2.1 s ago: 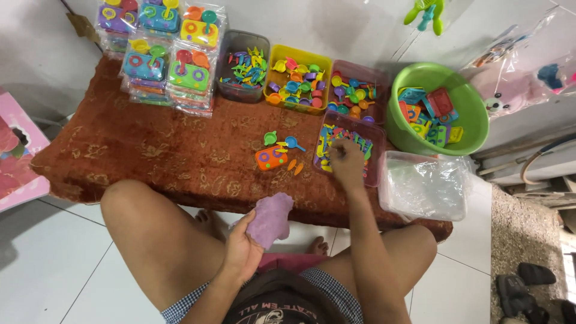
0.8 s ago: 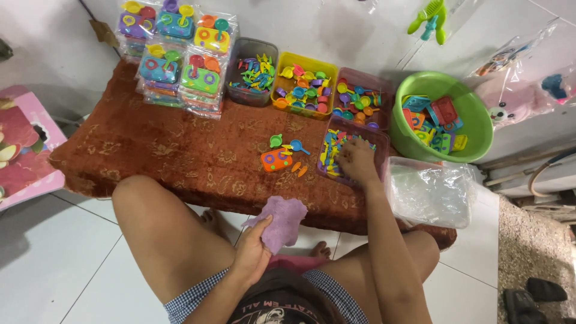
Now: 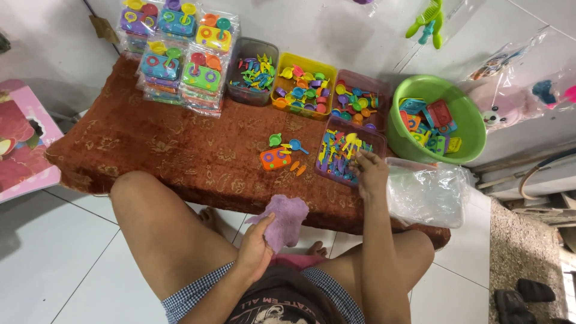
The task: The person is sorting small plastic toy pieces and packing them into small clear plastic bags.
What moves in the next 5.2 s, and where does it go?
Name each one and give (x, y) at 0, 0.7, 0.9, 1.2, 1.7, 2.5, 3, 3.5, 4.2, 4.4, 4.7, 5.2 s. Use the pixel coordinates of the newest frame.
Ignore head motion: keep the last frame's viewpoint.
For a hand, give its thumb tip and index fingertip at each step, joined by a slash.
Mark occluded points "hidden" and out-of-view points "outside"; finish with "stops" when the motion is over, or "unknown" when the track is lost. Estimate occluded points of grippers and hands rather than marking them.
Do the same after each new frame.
purple and white cloth: (285, 221) (268, 204) (276, 212) (284, 222) (293, 229) (291, 236) (279, 212) (284, 208) (291, 224) (292, 230) (290, 224) (292, 222)
yellow toy utensil set: (353, 143) (297, 195) (302, 216) (300, 227) (296, 230) (289, 223) (267, 203) (280, 205) (290, 229) (291, 242) (287, 238) (289, 226)
left hand: (269, 217)/(284, 213) (261, 208)/(276, 211) (263, 202)/(279, 207) (273, 205)/(291, 209) (287, 222)/(293, 223) (285, 214)/(277, 235) (259, 205)/(260, 204) (277, 218)/(280, 218) (270, 216)/(278, 205) (285, 225)/(286, 214) (281, 219)/(281, 212) (276, 215)/(276, 209)
right hand: (359, 156)/(360, 151) (310, 209)/(317, 194) (313, 214)/(315, 204) (306, 220)/(300, 216) (317, 192)/(313, 183) (312, 218)/(308, 220) (317, 226)/(311, 224) (296, 212)/(298, 216) (304, 219)/(307, 212) (300, 222)/(303, 216) (326, 209)/(307, 203) (320, 214)/(313, 216)

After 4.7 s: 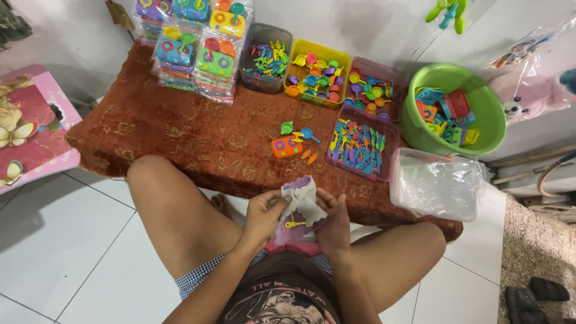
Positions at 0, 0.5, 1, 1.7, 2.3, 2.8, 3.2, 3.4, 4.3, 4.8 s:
purple and white cloth: (300, 207) (301, 205) (298, 212) (298, 211) (293, 208) (301, 183) (301, 180) (301, 176) (304, 151) (301, 164)
yellow toy utensil set: (296, 221) (299, 209) (301, 225) (301, 224) (301, 222) (308, 200) (309, 197) (309, 195) (308, 145) (304, 157)
left hand: (290, 202)/(291, 195) (286, 198)/(285, 192) (295, 206)/(289, 197) (296, 207)/(290, 199) (292, 198)/(288, 195) (302, 173)/(298, 169) (302, 173)/(297, 168) (298, 173)/(297, 167) (295, 147)/(290, 137) (297, 165)/(297, 159)
right hand: (336, 193)/(316, 187) (330, 198)/(323, 200) (304, 208)/(306, 206) (302, 207)/(301, 203) (301, 199)/(301, 199) (314, 171)/(314, 176) (312, 169)/(311, 174) (311, 166)/(310, 171) (311, 159)/(313, 160) (307, 161)/(307, 161)

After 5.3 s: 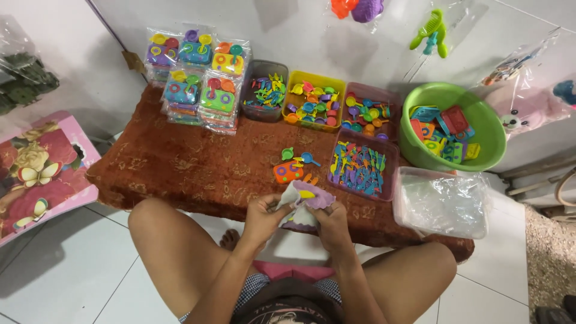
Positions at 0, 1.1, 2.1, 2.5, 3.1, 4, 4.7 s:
yellow toy utensil set: (303, 200) (307, 209) (306, 194) (310, 190) (307, 197) (303, 208) (301, 208)
left hand: (296, 208)/(293, 201) (298, 211)/(294, 204) (292, 220)/(291, 207) (290, 211)/(292, 205) (295, 218)/(293, 210) (291, 212)/(292, 215) (290, 211)/(288, 207)
right hand: (306, 205)/(309, 201) (311, 203)/(310, 205) (307, 216)/(308, 217) (310, 211)/(309, 214) (307, 216)/(305, 219) (307, 216)/(305, 220) (303, 219)/(303, 235)

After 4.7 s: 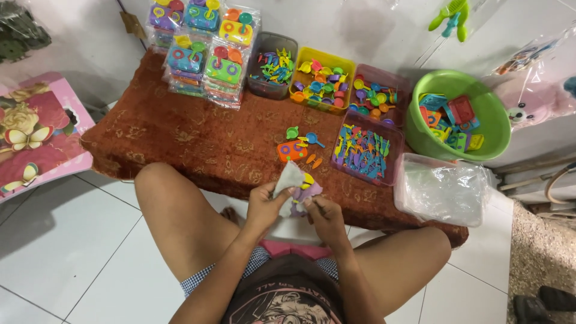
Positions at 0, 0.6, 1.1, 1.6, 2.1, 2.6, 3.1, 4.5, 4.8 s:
purple and white cloth: (296, 189) (301, 196) (301, 196) (302, 200) (303, 203) (302, 212) (300, 215) (305, 212) (303, 210)
yellow toy utensil set: (304, 189) (307, 203) (306, 202) (306, 204) (307, 204) (307, 223) (308, 226) (311, 207) (311, 205)
left hand: (293, 191)/(291, 187) (301, 199)/(297, 191) (300, 197)/(300, 193) (299, 194)/(302, 193) (278, 182)/(299, 187) (301, 202)/(301, 194) (300, 207)/(300, 198) (300, 206)/(295, 205) (299, 204)/(299, 202)
right hand: (305, 200)/(305, 216) (306, 198)/(308, 201) (308, 197)/(305, 200) (310, 198)/(312, 196) (312, 200)/(314, 200) (309, 200)/(309, 204) (305, 198)/(308, 206) (306, 200)/(312, 200) (312, 198)/(311, 197)

